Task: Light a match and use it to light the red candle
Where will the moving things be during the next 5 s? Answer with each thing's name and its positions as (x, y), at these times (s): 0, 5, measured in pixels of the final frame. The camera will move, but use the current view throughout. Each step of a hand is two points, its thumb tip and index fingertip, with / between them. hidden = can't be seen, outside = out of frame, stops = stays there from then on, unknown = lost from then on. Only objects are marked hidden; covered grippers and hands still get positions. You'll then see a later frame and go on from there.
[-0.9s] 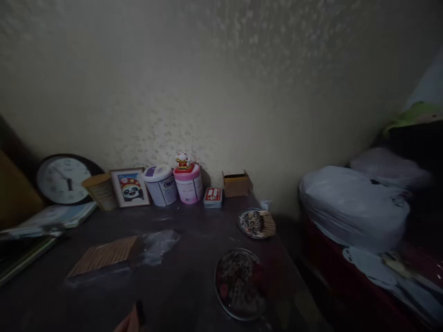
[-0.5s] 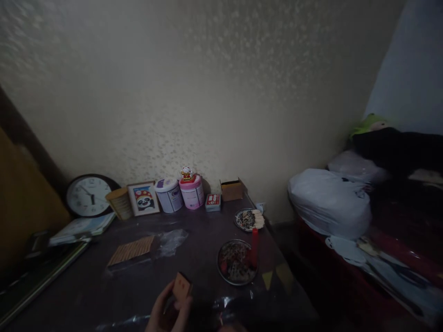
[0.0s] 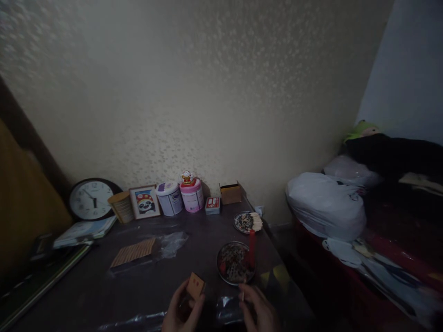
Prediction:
small orange-brown matchbox: (195, 287) (169, 281)
wooden matchstick: (243, 295) (242, 286)
left hand: (201, 293)/(190, 282) (160, 284)/(170, 287)
right hand: (242, 299)/(236, 289) (250, 282)/(248, 290)

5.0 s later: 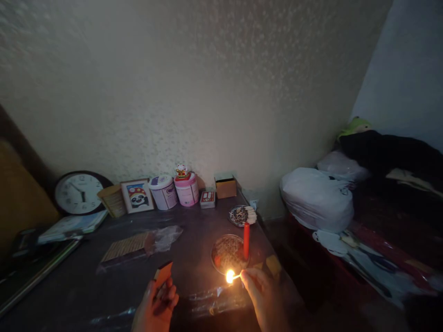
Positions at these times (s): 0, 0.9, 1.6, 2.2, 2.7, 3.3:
wooden matchstick: (236, 277) (235, 279) (235, 279) (232, 274) (225, 260) (222, 256)
left hand: (154, 277)/(165, 280) (169, 283)/(163, 290) unknown
right hand: (244, 272)/(242, 280) (242, 272)/(240, 284) (241, 272)/(241, 283) (237, 268)/(236, 277) (232, 259)/(230, 263) (227, 258)/(226, 262)

